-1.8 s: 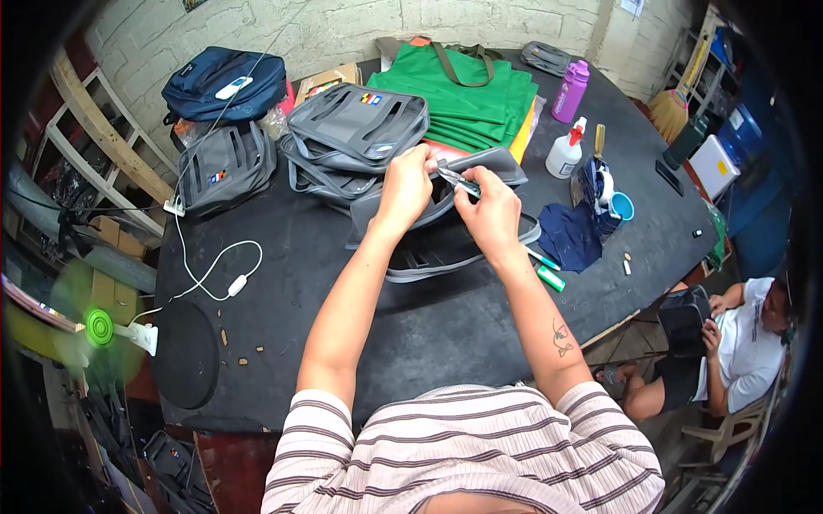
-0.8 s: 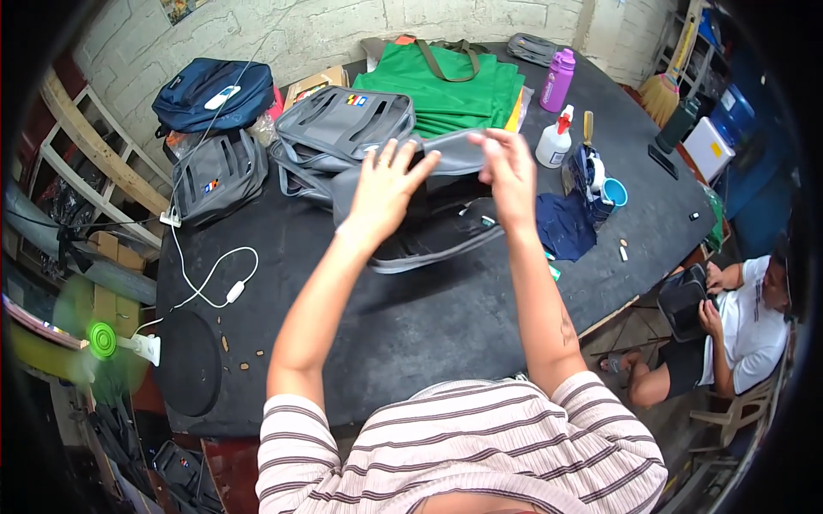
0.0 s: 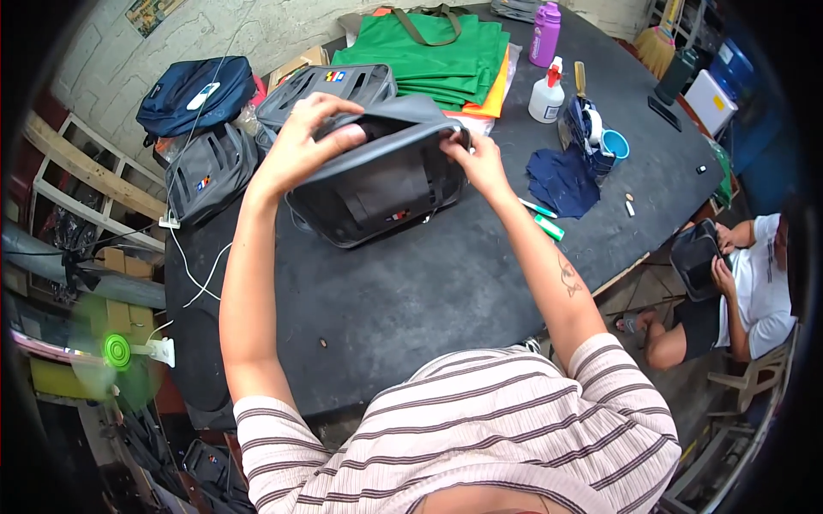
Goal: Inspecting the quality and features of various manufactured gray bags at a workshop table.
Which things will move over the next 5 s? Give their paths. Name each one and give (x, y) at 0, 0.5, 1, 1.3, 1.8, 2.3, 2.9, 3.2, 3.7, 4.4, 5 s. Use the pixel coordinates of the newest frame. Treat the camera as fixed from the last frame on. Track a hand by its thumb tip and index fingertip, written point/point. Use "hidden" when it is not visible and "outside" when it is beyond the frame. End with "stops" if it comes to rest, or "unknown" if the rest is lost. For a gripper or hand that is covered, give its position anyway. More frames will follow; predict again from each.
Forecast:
gray zippered bag with clear front and back strap: (379, 173) (377, 182) (383, 181) (377, 190) (392, 166) (386, 174) (400, 167) (396, 167) (398, 166) (384, 175) (418, 161)
left hand: (357, 142)/(357, 113) (370, 168)/(368, 183) (397, 201)/(397, 206) (383, 200)/(387, 205) (406, 172)/(425, 136) (462, 154)/(473, 136) (484, 156)/(491, 146) (508, 157)/(501, 148) (490, 125)/(485, 119) (437, 122)/(424, 131) (315, 144)/(311, 157)
right hand: (445, 148)/(448, 148) (448, 173)/(449, 172) (456, 172)/(452, 170) (446, 179)/(453, 178) (489, 188)/(487, 169) (476, 188)/(475, 191) (516, 156)/(515, 158) (520, 154)/(517, 157) (489, 161)/(492, 160) (466, 158)/(476, 140) (502, 140)/(509, 134)

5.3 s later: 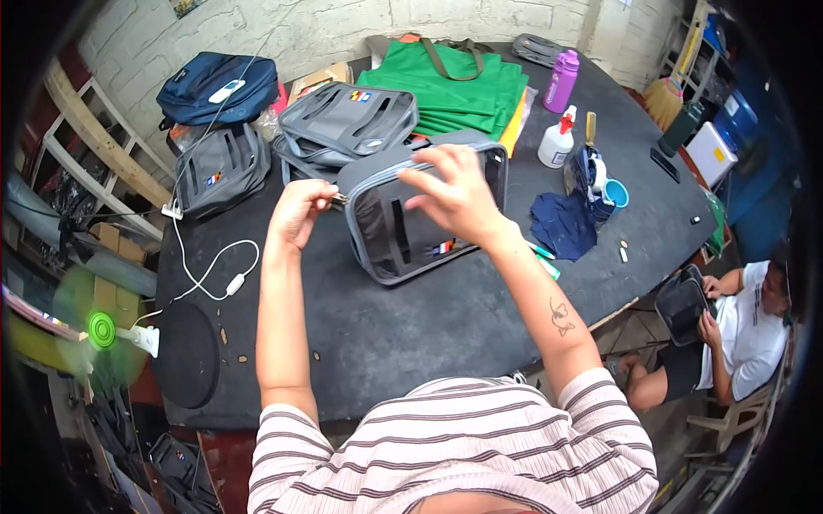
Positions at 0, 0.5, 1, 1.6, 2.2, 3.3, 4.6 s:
gray zippered bag with clear front and back strap: (422, 208) (429, 211) (443, 213) (440, 222) (402, 217) (375, 216) (378, 219)
left hand: (331, 188)/(324, 199) (321, 219)/(314, 239) (345, 262)/(343, 269) (409, 230)/(397, 202) (362, 217)/(352, 212) (382, 166)/(370, 182) (300, 298)/(294, 282)
right hand: (416, 206)/(408, 172) (364, 216)/(375, 197) (371, 212)/(386, 200) (476, 217)/(481, 191) (441, 209)/(438, 188) (480, 275)/(481, 272) (526, 246)/(535, 261)

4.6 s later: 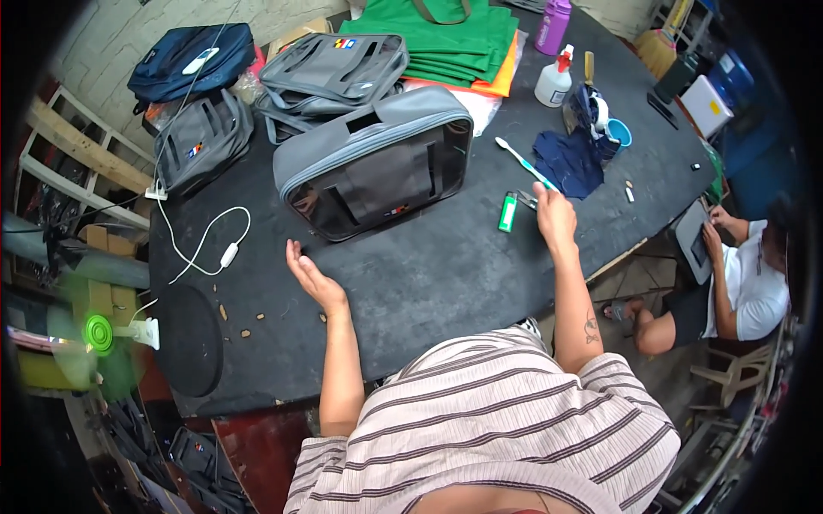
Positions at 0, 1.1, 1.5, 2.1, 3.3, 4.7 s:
gray zippered bag with clear front and back strap: (375, 164) (381, 163) (382, 164) (383, 166) (383, 165) (380, 136)
green lighter: (508, 212) (448, 209) (454, 200) (453, 196) (501, 230) (510, 230)
left hand: (300, 258)/(292, 242) (331, 248)/(309, 231) (351, 256)/(323, 239) (353, 262)/(330, 243) (332, 127)/(373, 125) (351, 146)/(337, 137)
right hand: (534, 185)/(543, 201) (437, 207)/(452, 201) (443, 200)/(457, 192) (442, 194)/(457, 188) (505, 222)/(522, 211) (519, 144)/(524, 138)

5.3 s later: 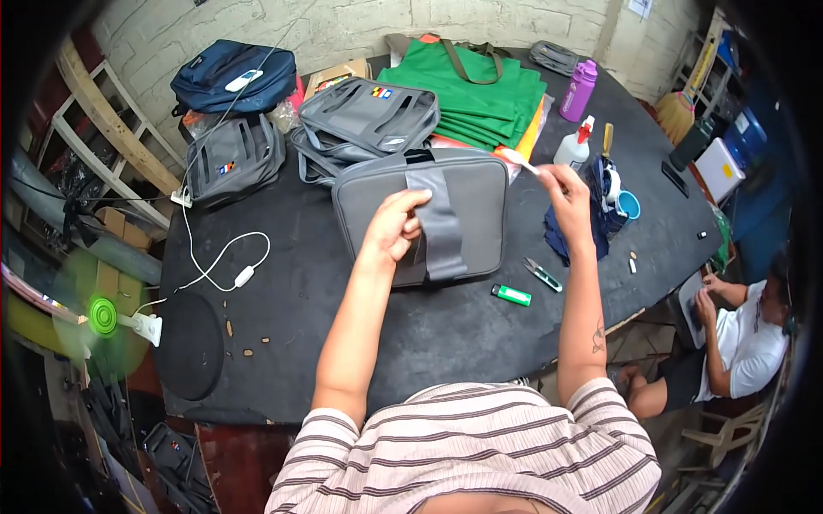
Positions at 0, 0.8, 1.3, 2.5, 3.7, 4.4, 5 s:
gray zippered bag with clear front and back strap: (422, 218) (416, 234) (410, 213) (430, 240) (435, 275) (423, 262) (413, 258)
white and teal toothbrush: (535, 170) (456, 202) (549, 216) (540, 253) stops
left hand: (429, 194)/(428, 197) (449, 226)/(453, 206) (380, 188)/(397, 198) (409, 219)/(440, 226) (439, 242)/(446, 211) (417, 222)/(408, 203) (359, 190)/(396, 196)
right hand: (539, 178)/(539, 176) (480, 196)/(490, 189) (557, 217)/(562, 223) (444, 247)/(439, 228) (422, 88)/(430, 96) (467, 228)/(468, 218) (449, 270)/(428, 236)

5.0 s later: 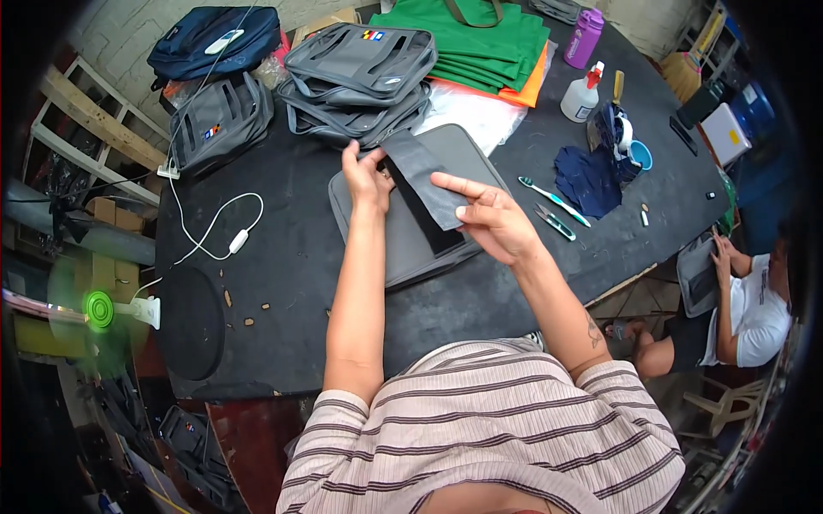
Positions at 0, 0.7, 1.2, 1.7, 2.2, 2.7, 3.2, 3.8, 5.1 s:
gray zippered bag with clear front and back strap: (418, 206) (413, 202) (410, 202) (414, 198) (413, 196) (413, 195) (416, 191) (415, 194) (419, 240)
left hand: (355, 136)/(396, 142) (370, 133)/(389, 138) (406, 217)/(396, 188) (410, 209)/(411, 202) (407, 209)/(409, 200) (394, 163)/(401, 161) (383, 144)/(383, 147) (381, 131)/(382, 136) (379, 225)/(394, 228)
right hand: (460, 216)/(435, 180) (442, 198)/(422, 170) (444, 212)/(445, 188) (438, 220)/(440, 194) (438, 218)/(440, 193) (442, 218)/(443, 199) (446, 212)/(447, 187) (420, 192)/(425, 191) (432, 207)/(413, 196)

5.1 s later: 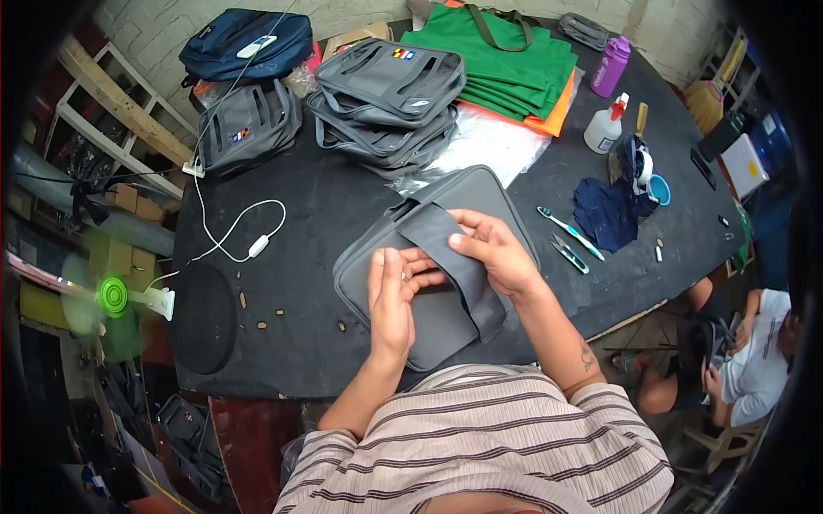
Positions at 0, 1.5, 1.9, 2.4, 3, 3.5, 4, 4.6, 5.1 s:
gray zippered bag with clear front and back strap: (435, 267) (425, 205) (426, 207) (423, 215) (432, 225) (433, 235) stops
white and teal toothbrush: (571, 231) (560, 237) (506, 219) (489, 232) (558, 226) (581, 248) stops
left hand: (398, 248)/(412, 251) (456, 241)/(447, 230) (443, 231)/(426, 233) (446, 239)/(430, 237) (434, 223)/(433, 222) (471, 466)/(517, 462) (518, 484)/(541, 470) (518, 513)/outside outside/(533, 428)
right hand: (451, 235)/(433, 222) (576, 243)/(583, 238) (531, 217)/(535, 212) (493, 227)/(506, 216) (570, 229)/(574, 232) (555, 246)/(558, 243) (545, 229)/(547, 225) (543, 220)/(544, 217) (535, 215)/(537, 212)

